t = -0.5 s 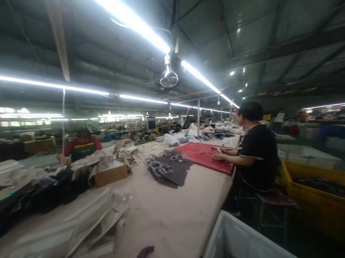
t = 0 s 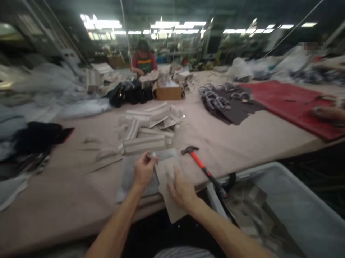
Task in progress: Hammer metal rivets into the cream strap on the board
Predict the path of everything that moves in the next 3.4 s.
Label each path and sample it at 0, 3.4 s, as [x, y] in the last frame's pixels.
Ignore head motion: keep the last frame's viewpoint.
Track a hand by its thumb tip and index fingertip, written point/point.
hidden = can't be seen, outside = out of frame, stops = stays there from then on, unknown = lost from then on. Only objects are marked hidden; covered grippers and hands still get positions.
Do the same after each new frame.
cream panel with wrapped strap: [172, 188] [167, 180]
right hand: [168, 187]/[172, 170] [172, 175]/[166, 172]

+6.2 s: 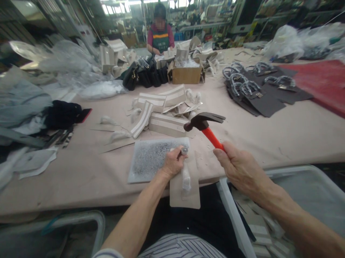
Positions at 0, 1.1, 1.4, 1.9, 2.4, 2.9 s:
claw hammer with orange and black handle: [218, 145] [212, 150] [219, 160] stops
small metal rivet punch: [183, 151] [183, 150] [183, 151] [160, 129] [179, 144] [180, 147]
cream panel with wrapped strap: [185, 179] [186, 179] [187, 180] [177, 167] [184, 174] [184, 172]
left hand: [185, 155]/[186, 151] [185, 155]/[186, 151] [185, 155]/[186, 149] [169, 130]/[165, 129] [183, 149]/[182, 145] [185, 149]/[183, 146]
right hand: [218, 148]/[227, 157] [213, 153]/[213, 158] [195, 172]/[188, 166] [188, 166]/[186, 162] [183, 172]/[183, 163] [187, 177]/[183, 166]

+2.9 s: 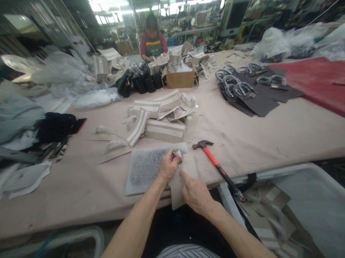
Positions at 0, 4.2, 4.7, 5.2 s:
cream panel with wrapped strap: [183, 181] [112, 145] hidden hidden
cream panel with wrapped strap: [115, 150] [115, 150] [143, 161] [186, 177]
right hand: [186, 186]/[181, 173] [119, 141]/[116, 139] unknown

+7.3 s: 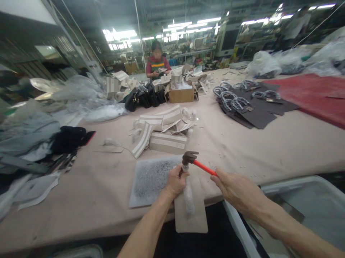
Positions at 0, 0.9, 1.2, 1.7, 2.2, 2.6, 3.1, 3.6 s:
claw hammer with orange and black handle: [211, 172] [209, 164] [218, 175] [218, 175] [218, 175] [218, 175] [218, 175] [215, 173]
small metal rivet punch: [184, 168] [183, 167] [181, 165] [160, 152] [179, 161] [179, 163] [179, 163] [182, 166]
cream panel with wrapped strap: [190, 202] [191, 200] [190, 199] [188, 187] [187, 194] [187, 195] [189, 196] [190, 198]
left hand: [187, 172]/[188, 169] [188, 171]/[188, 168] [187, 168]/[185, 165] [167, 153]/[164, 151] [185, 164]/[183, 160] [184, 165]/[183, 163] [185, 166]/[183, 164] [185, 171]/[186, 168]
right hand: [213, 175]/[220, 182] [206, 174]/[204, 167] [191, 190]/[183, 183] [192, 182]/[191, 177] [187, 193]/[184, 183] [185, 194]/[185, 183] [185, 192]/[186, 179] [216, 178]/[216, 179]

